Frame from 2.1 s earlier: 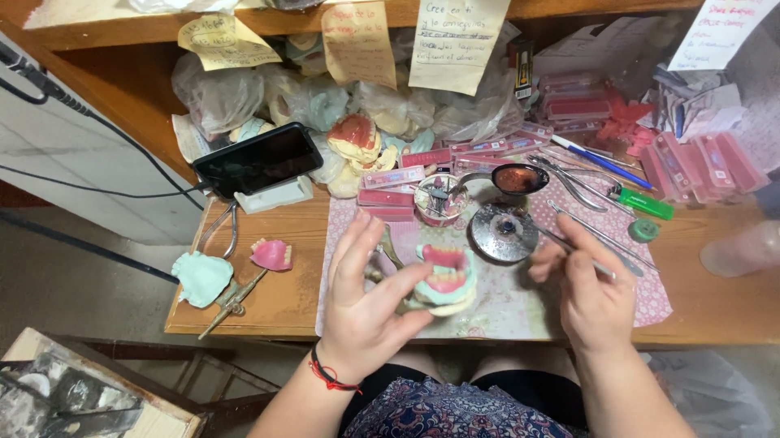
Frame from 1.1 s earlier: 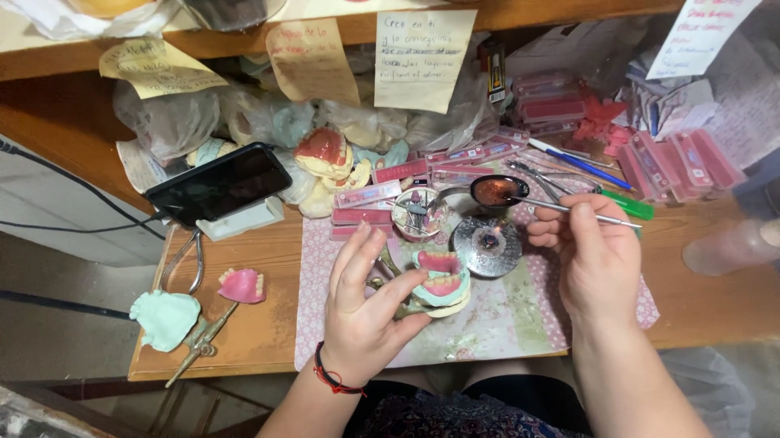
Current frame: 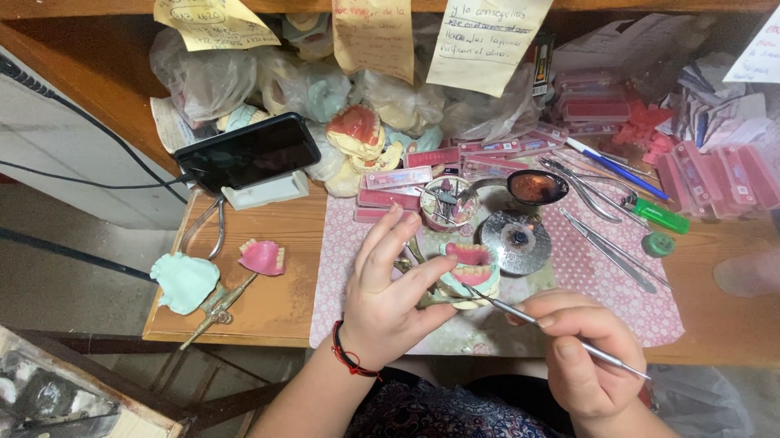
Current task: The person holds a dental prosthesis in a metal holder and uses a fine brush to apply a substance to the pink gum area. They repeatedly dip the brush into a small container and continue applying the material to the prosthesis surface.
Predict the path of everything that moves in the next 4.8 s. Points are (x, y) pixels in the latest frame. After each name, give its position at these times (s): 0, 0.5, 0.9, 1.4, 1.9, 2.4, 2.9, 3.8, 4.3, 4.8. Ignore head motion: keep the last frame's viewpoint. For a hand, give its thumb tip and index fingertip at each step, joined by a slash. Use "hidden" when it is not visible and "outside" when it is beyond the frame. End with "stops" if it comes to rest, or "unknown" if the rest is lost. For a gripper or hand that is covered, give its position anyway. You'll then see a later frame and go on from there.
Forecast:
thin metal wax spatula: (556, 331) (637, 228) (621, 215) (560, 301) (576, 306) (590, 299) (593, 293) (630, 232) (577, 337) (551, 353)
left hand: (464, 300)/(449, 260) (461, 296)/(451, 259) (458, 299)/(454, 257) (468, 304)/(452, 256) (465, 309)/(448, 258) (465, 314)/(448, 259) (465, 316)/(449, 259) (464, 321)/(445, 257) (464, 318)/(443, 254) (464, 314)/(441, 252)
right hand: (564, 343)/(547, 327) (647, 216)/(625, 216) (637, 210)/(614, 207) (575, 303)/(551, 294) (590, 315)/(571, 301) (604, 302)/(584, 291) (602, 297)/(587, 288) (656, 225)/(623, 222) (576, 344)/(560, 321) (542, 369)/(532, 333)

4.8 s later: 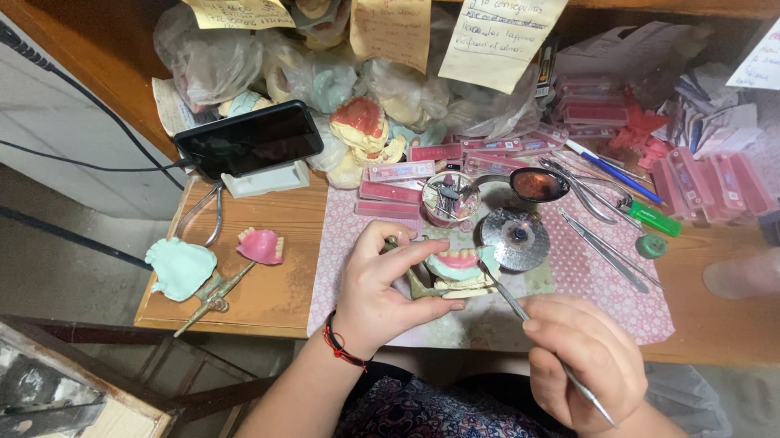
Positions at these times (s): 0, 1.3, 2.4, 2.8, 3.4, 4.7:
dental model with pink prosthesis on metal articulator: (453, 269) (458, 273) (461, 288) (471, 316) (474, 311) (456, 267)
thin metal wax spatula: (548, 344) (572, 303) (561, 280) (517, 289) (534, 293) (583, 270)
left hand: (462, 307)/(441, 245) (461, 311)/(445, 246) (457, 323)/(425, 229) (454, 344)/(442, 257) (465, 334)/(461, 287) (457, 288)/(438, 252)
right hand: (540, 359)/(531, 325) (588, 311)/(563, 298) (516, 321)/(542, 285) (478, 352)/(514, 301) (503, 344)/(518, 294) (593, 267)/(569, 258)

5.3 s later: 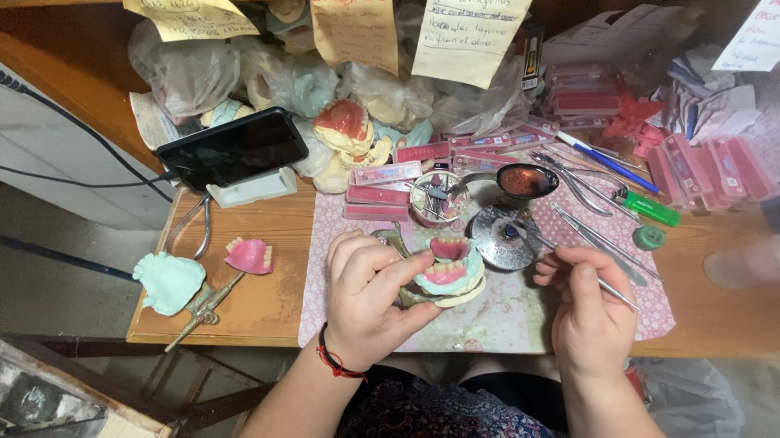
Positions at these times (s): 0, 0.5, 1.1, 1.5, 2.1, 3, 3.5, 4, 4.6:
dental model with pink prosthesis on metal articulator: (445, 270) (444, 272) (444, 272) (444, 272) (454, 308) stops
thin metal wax spatula: (576, 266) (522, 348) (508, 347) (508, 348) (510, 287) (550, 309) (609, 206) (622, 249) (541, 366)
left hand: (447, 302)/(424, 257) (444, 300)/(424, 260) (447, 301)/(426, 257) (448, 298)/(424, 258) (448, 341)/(430, 279) (458, 333)/(456, 297) (450, 318)/(452, 286) (457, 318)/(452, 285) (466, 331)/(453, 283)
right hand: (584, 265)/(563, 256) (522, 374)/(507, 332) (502, 368)/(490, 330) (504, 369)/(491, 331) (477, 346)/(501, 295) (511, 356)/(528, 310) (616, 195)/(601, 199) (643, 239)/(614, 244) (542, 379)/(519, 357)

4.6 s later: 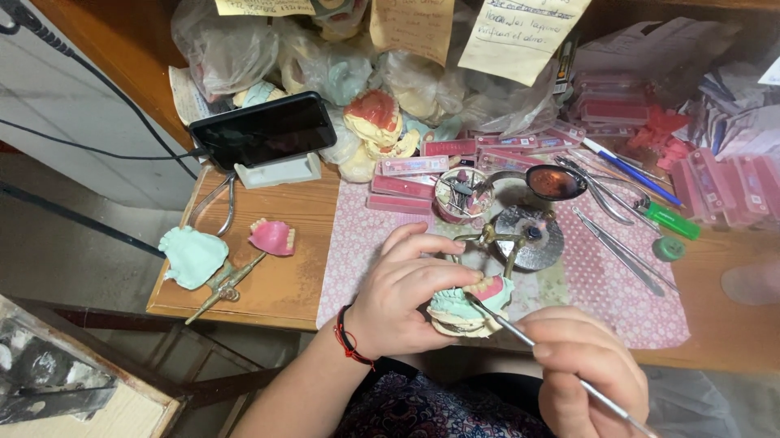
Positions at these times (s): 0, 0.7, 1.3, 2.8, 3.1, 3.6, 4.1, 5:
thin metal wax spatula: (561, 365) (574, 342) (581, 325) (612, 272) (600, 273) stops
flat metal scalpel: (623, 259) (623, 259) (623, 259) (623, 259) (623, 259) (701, 254) (529, 296) (497, 282)
left hand: (483, 326)/(474, 277) (478, 322)/(471, 273) (478, 325)/(474, 277) (478, 324)/(474, 279) (483, 315)/(483, 281) (488, 324)/(487, 279) (477, 316)/(490, 277) (480, 304)/(484, 266)
right hand: (563, 377)/(539, 355) (584, 352)/(561, 337) (589, 330)/(568, 319) (586, 280)/(586, 263) (624, 265)/(622, 252) (652, 270)/(651, 249) (496, 314)/(523, 324) (484, 303)/(514, 317)

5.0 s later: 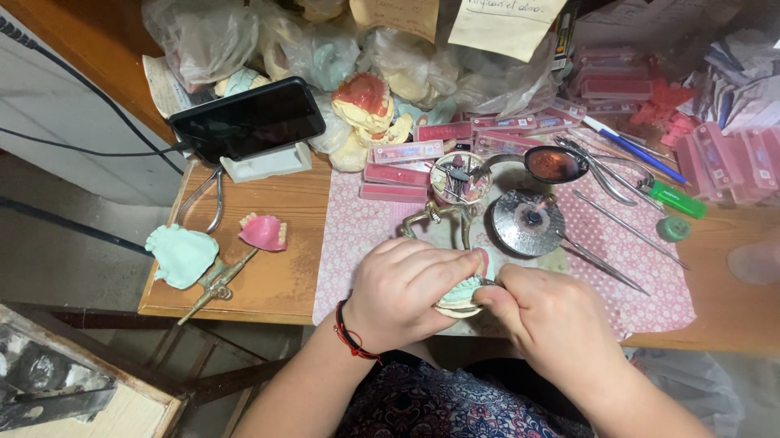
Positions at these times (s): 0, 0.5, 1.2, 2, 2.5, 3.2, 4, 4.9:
dental model with pink prosthesis on metal articulator: (461, 280) (459, 274) (460, 274) (449, 268) (462, 265) (504, 312) (456, 298) (464, 296)
flat metal scalpel: (491, 283) (490, 274) (492, 275) (482, 266) (570, 289) (618, 210) (721, 271) (721, 271)
left hand: (477, 297)/(481, 258) (480, 285)/(475, 251) (480, 290)/(473, 254) (461, 272)/(461, 246) (468, 294)/(469, 256) (519, 311)/(519, 335) (447, 318)/(470, 295) (450, 318)/(475, 292)
right hand: (483, 294)/(514, 307) (481, 286)/(514, 294) (480, 289)/(515, 296) (475, 268)/(512, 287) (551, 282)/(588, 307) (638, 231)/(635, 210) (478, 342)/(476, 328) (501, 322)/(529, 324)

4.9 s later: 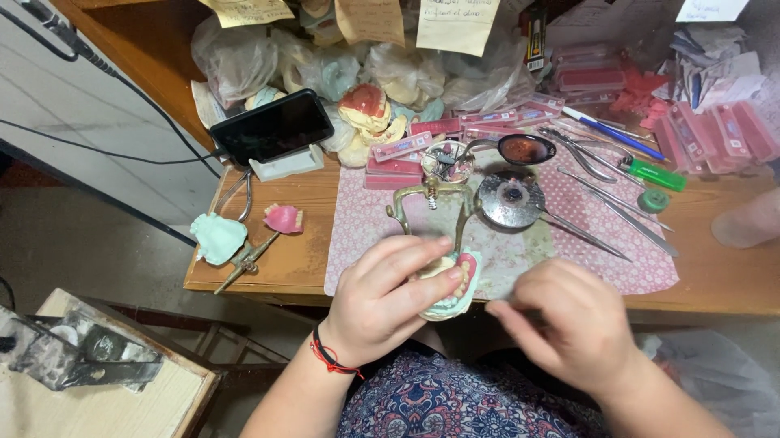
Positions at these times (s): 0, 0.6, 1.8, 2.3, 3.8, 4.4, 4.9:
dental model with pink prosthesis on metal articulator: (448, 279) (455, 281) (422, 265) (412, 263) (427, 287) (435, 282) (440, 289)
thin metal wax spatula: (585, 235) (585, 235) (585, 235) (585, 235) (592, 241) (607, 244) (616, 212)
left hand: (437, 298)/(458, 274) (448, 300)/(466, 277) (433, 285)/(422, 249) (419, 281)/(412, 249) (438, 312)/(438, 269) (446, 308)/(448, 264) (444, 307)/(452, 270)
right hand: (490, 306)/(516, 308) (484, 322)/(475, 304) (704, 357)/(704, 342) (454, 331)/(479, 256) (593, 236)/(574, 230) (617, 243)/(593, 236) (620, 210)/(611, 206)

